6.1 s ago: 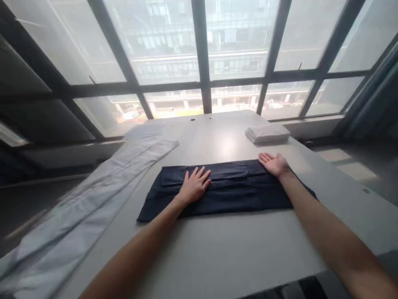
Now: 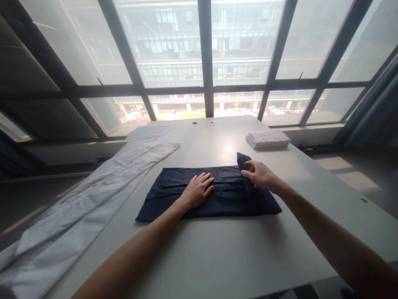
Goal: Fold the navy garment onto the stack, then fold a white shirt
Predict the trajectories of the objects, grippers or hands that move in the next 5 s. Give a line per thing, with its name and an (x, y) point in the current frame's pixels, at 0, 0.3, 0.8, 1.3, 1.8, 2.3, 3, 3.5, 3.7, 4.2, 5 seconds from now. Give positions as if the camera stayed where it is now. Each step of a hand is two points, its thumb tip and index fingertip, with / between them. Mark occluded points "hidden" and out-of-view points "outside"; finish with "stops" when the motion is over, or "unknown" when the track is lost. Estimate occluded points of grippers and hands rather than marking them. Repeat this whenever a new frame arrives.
navy garment: (218, 191) (211, 191) (210, 192) stops
left hand: (214, 187)/(215, 179) (213, 187)/(215, 179) (243, 206)/(252, 202) (235, 207)/(242, 203) (250, 225)/(255, 206) (246, 211)/(250, 201) (232, 189)/(234, 185) (234, 196)/(235, 184) (236, 196)/(237, 183) (238, 207)/(240, 189) (239, 206)/(242, 189)
right hand: (240, 172)/(242, 165) (253, 160)/(250, 159) (242, 162)/(240, 160) (238, 163)/(237, 164) (227, 170)/(225, 164) (245, 158)/(242, 153) (232, 166)/(228, 158) (239, 165)/(237, 162) (248, 158)/(246, 154) (236, 178)/(229, 173) (242, 174)/(241, 164)

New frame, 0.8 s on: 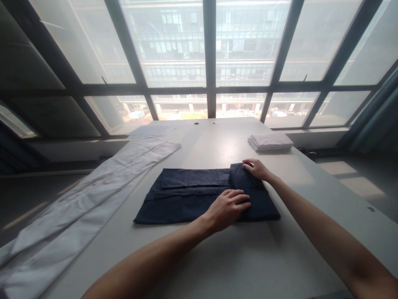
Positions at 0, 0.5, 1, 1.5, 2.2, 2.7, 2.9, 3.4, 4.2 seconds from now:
left hand: (244, 210)/(253, 207) (235, 212)/(243, 207) (251, 231)/(256, 212) (247, 216)/(251, 206) (233, 193)/(234, 188) (235, 200)/(236, 187) (237, 200)/(237, 186) (238, 211)/(241, 192) (239, 210)/(242, 193)
right hand: (243, 164)/(241, 163) (239, 165)/(238, 167) (228, 172)/(226, 166) (246, 161)/(244, 155) (233, 169)/(229, 161) (240, 168)/(238, 164) (250, 161)/(247, 156) (237, 182)/(230, 176) (243, 177)/(242, 167)

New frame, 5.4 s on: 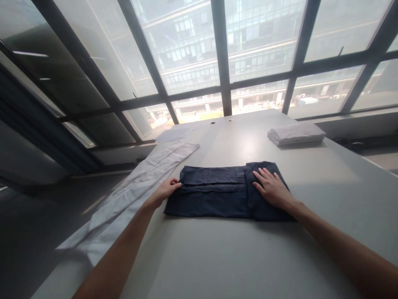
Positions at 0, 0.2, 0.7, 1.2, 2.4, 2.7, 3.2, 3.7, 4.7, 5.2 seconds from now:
navy garment: (227, 192) (226, 191) (233, 191) (244, 191) (244, 193) (244, 193) (244, 193) (246, 192) (227, 195) (222, 198)
left hand: (185, 183)/(180, 186) (184, 182)/(180, 183) (197, 166)/(198, 157) (225, 176)/(226, 168) (238, 189)/(239, 177) (238, 191)/(238, 179) (246, 200)/(249, 186) (244, 198)/(247, 187) (219, 171)/(223, 173) (208, 172)/(206, 166)

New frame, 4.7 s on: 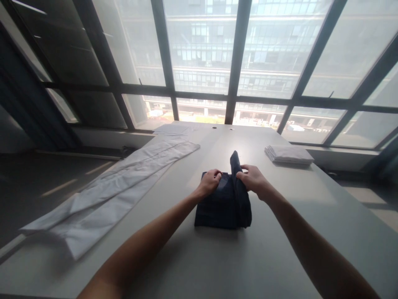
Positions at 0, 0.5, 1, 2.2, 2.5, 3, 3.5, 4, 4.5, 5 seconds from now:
navy garment: (226, 199) (218, 201) (216, 202) (222, 199) (221, 199) (224, 195) (223, 194) (228, 193) (231, 192) (233, 192)
left hand: (221, 174)/(224, 176) (207, 173)/(205, 168) (222, 182)/(225, 178) (218, 180)/(219, 172) (217, 179)/(217, 172) (239, 226)/(249, 218) (238, 221)/(244, 220) (251, 225)/(254, 218) (209, 188)/(204, 185) (212, 188)/(211, 182)
right hand: (236, 175)/(234, 170) (218, 176)/(213, 175) (213, 197)/(213, 186) (225, 188)/(226, 179) (235, 192)/(236, 183) (264, 181)/(257, 183) (263, 183)/(259, 197) (251, 190)/(248, 193) (254, 192)/(251, 188) (254, 193)/(253, 186)

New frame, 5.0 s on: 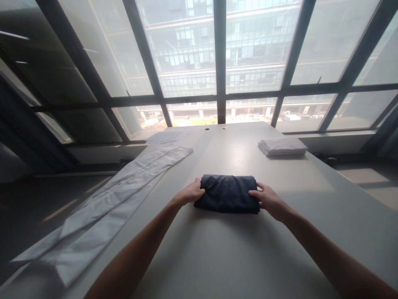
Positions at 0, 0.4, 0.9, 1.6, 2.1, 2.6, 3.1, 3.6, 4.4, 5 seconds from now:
navy garment: (228, 194) (243, 185) (264, 182) (289, 133) (284, 138) (283, 142) stops
white shirt: (144, 173) (144, 173) (144, 173) (144, 173) (144, 173) (144, 173) (144, 173) (144, 173) (144, 173) (141, 183)
left hand: (205, 192)/(204, 186) (224, 181)/(220, 179) (243, 174)/(235, 164) (272, 133)/(270, 129) (268, 140)/(267, 136) (269, 141)/(266, 136) (216, 160)/(214, 155) (208, 175)/(208, 169) (169, 163)/(171, 159) (158, 165)/(159, 169)
right hand: (247, 192)/(246, 185) (266, 182)/(263, 175) (289, 181)/(285, 174) (309, 128)/(305, 127) (304, 137)/(301, 136) (299, 131)/(298, 128) (254, 151)/(252, 147) (225, 173)/(226, 168) stops

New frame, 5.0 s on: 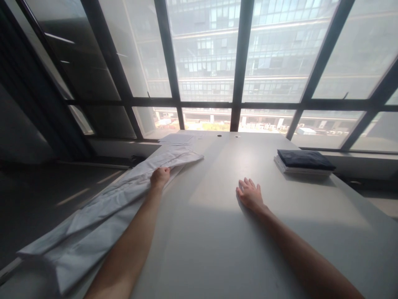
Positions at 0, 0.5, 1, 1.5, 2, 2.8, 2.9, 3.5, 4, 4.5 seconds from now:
white shirt: (149, 184) (179, 182) (186, 182) (197, 184) (222, 186) (229, 187) (229, 187) (229, 192) (230, 194) (238, 197)
left hand: (169, 169)/(169, 172) (212, 176)/(211, 180) (217, 181)/(217, 186) (175, 171)/(176, 169) (188, 189)/(192, 183) (223, 205)/(229, 197) (224, 208)/(230, 200) (220, 199)/(226, 193) stops
right hand: (239, 188)/(239, 183) (244, 185)/(243, 178) (220, 203)/(215, 191) (225, 194)/(223, 192) (239, 186)/(239, 181) (233, 192)/(230, 184) (230, 195)/(229, 186) (231, 192)/(231, 189) (252, 179)/(250, 185) (277, 180)/(278, 184)

